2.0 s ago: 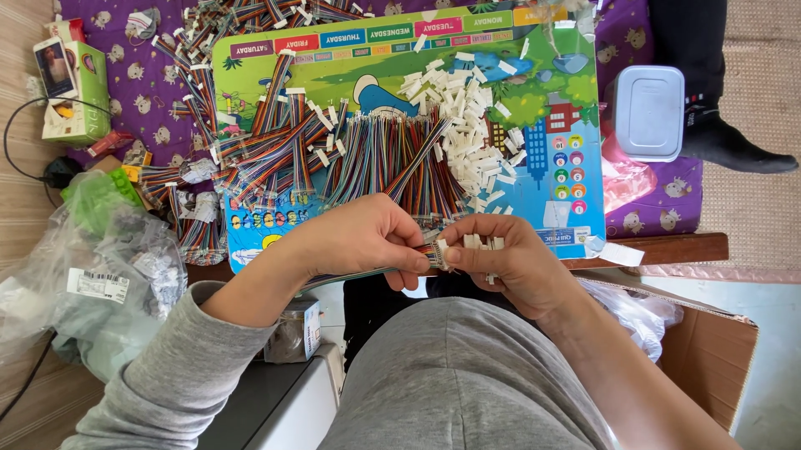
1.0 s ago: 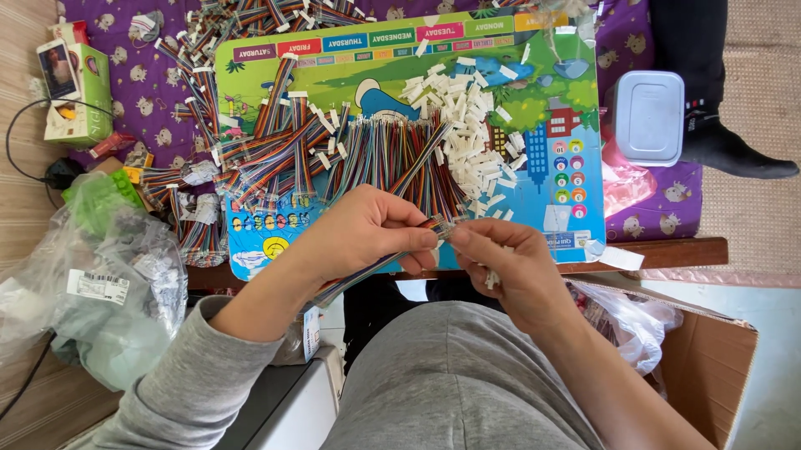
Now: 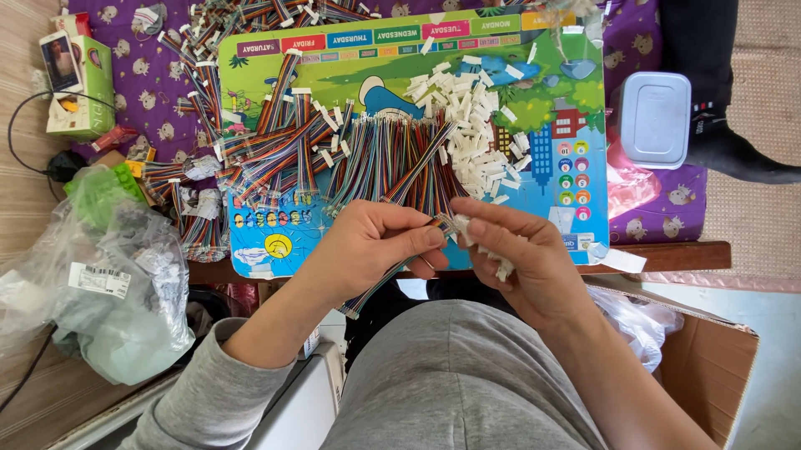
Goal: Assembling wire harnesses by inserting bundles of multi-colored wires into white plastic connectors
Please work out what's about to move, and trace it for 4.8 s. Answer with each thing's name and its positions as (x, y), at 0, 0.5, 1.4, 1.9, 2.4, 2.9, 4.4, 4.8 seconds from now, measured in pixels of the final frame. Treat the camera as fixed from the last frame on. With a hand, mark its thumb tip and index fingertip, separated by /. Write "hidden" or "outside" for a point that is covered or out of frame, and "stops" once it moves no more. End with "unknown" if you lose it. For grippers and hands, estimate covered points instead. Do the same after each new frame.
multi-colored wire bundle: (393, 271) (375, 277) stops
small white plastic connector: (462, 228) (463, 250) (459, 262) (459, 261) (456, 258) (453, 265) (456, 260) (458, 257)
left hand: (444, 237)/(450, 242) (443, 270)/(446, 277) (438, 275)/(439, 282) (440, 272)/(440, 280) (440, 268)/(446, 276) (434, 280)/(438, 289) (436, 276)/(443, 283) (441, 276)/(444, 282)
right hand: (473, 228)/(459, 206) (472, 255)/(465, 247) (467, 271)/(459, 251) (471, 268)/(461, 249) (461, 267)/(454, 249) (459, 277)/(451, 255) (460, 274)/(455, 254) (465, 268)/(459, 249)

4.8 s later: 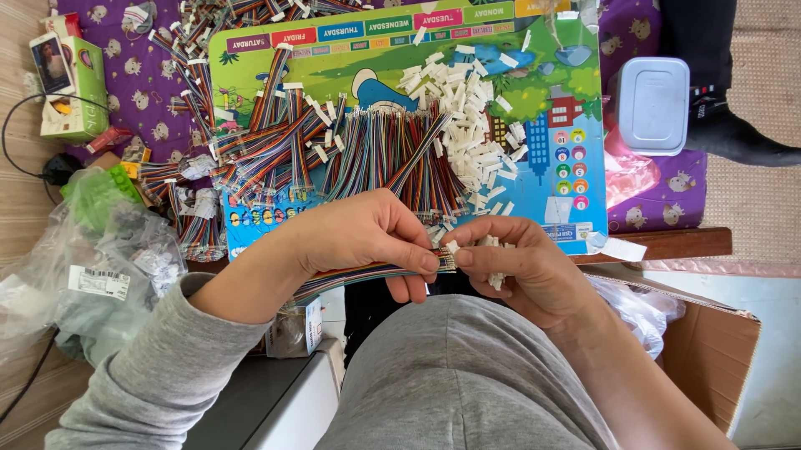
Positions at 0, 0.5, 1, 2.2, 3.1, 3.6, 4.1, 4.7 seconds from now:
multi-colored wire bundle: (369, 270) (361, 272) (346, 269) (310, 214) (317, 212) (286, 243) (282, 239) (280, 236)
handful of white plastic connectors: (494, 250) (483, 266) (422, 248) (372, 231) (376, 217) (387, 238) (385, 219) (385, 214)
small white plastic connector: (453, 250) hidden hidden (378, 218) (374, 203) (376, 217) (370, 215) (369, 217)
left hand: (436, 270)/(439, 276) (429, 250)/(430, 251) (379, 225)/(386, 224) (293, 193)/(306, 193) (308, 212)/(319, 218) (298, 227)/(306, 236) stops
right hand: (460, 262)/(454, 242) (446, 230)/(435, 222) (379, 203)/(375, 205) (338, 192)/(337, 183) (337, 200)/(335, 194) (352, 223)/(343, 203) (348, 223)/(340, 203) (341, 226)/(339, 205)

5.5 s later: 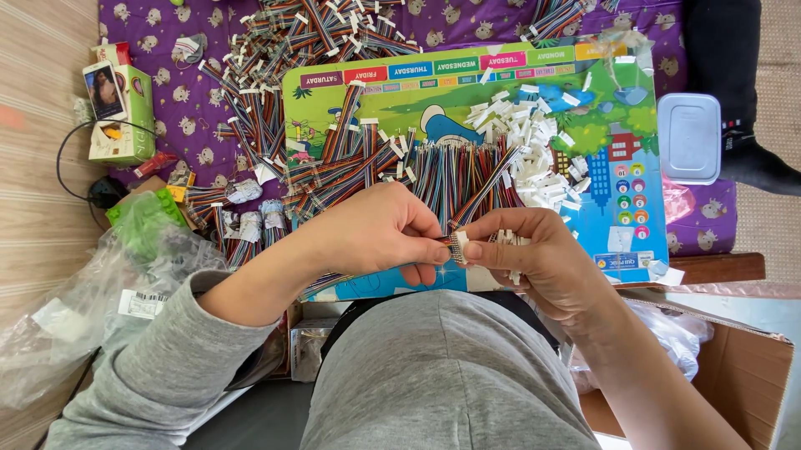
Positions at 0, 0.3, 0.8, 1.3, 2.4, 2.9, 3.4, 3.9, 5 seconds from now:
multi-colored wire bundle: (340, 276) (335, 281) (336, 279) (421, 232) (351, 195) stops
multi-colored wire bundle: (486, 186) (486, 186) (486, 186) (486, 186) (486, 186) (491, 194) (456, 159) (440, 186) (420, 247)
handful of white plastic connectors: (507, 243) (504, 239) (499, 240) (495, 239) (544, 219) (513, 257) (508, 256) (501, 256) (518, 245)
small white plastic connector: (462, 244) (458, 238) (453, 236) (450, 235) (393, 177) stops
left hand: (443, 256)/(446, 267) (439, 253)/(444, 267) (441, 249)/(447, 267) (440, 245)/(435, 271) (474, 224)/(455, 206) (476, 210)/(465, 210) (494, 212)/(497, 199) (433, 133)/(445, 132) (475, 212)/(477, 215)
right hand: (467, 254)/(460, 239) (462, 253)/(459, 240) (452, 246)/(452, 233) (453, 243)/(451, 231) (540, 171)/(518, 185) (501, 216)/(495, 217) (474, 231)/(470, 228) (460, 257)/(457, 264) (484, 185)/(476, 187)

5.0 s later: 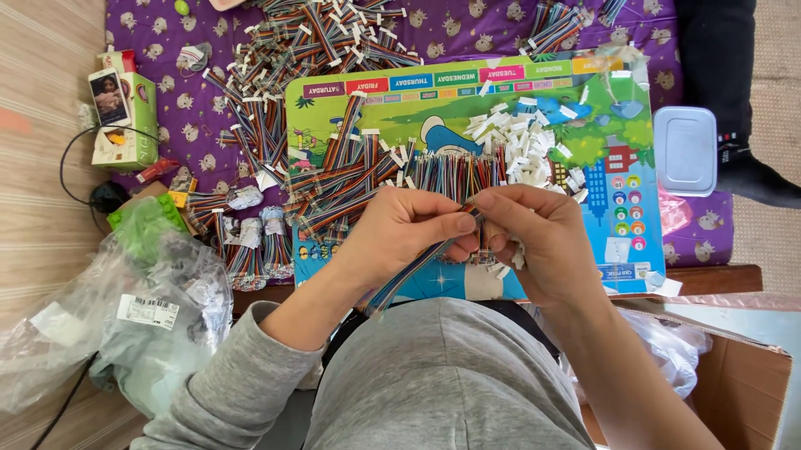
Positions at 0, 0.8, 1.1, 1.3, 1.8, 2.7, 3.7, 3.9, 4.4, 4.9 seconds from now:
multi-colored wire bundle: (421, 260) (395, 273) (388, 282) (376, 272) (378, 270) (377, 265) (335, 284) (429, 230) (425, 226) (319, 158)
handful of white plastic connectors: (516, 256) (504, 233) (503, 250) (508, 252) (507, 250) (503, 247) (488, 255) (491, 240) (486, 236) hidden
small white plastic connector: hidden (473, 237) (461, 250) (464, 255) (462, 253) (456, 250) (444, 255) (449, 239) (449, 224) (357, 145)
left hand: (474, 223)/(476, 225) (458, 259)/(462, 263) (459, 277)/(461, 280) (447, 270)/(447, 271) (447, 271)/(447, 273) (441, 264)/(447, 268) (435, 264)/(432, 283) (440, 244)/(435, 268) (435, 235)/(431, 256) (370, 149)/(349, 125)
right hand: (483, 197)/(475, 199) (472, 246)/(466, 223) (464, 258)/(460, 254) (471, 258)/(463, 252) (470, 260)/(459, 246) (458, 258)/(450, 245) (445, 258)/(439, 246) (451, 245)/(450, 233) (452, 232)/(451, 225) (533, 176)/(536, 177)

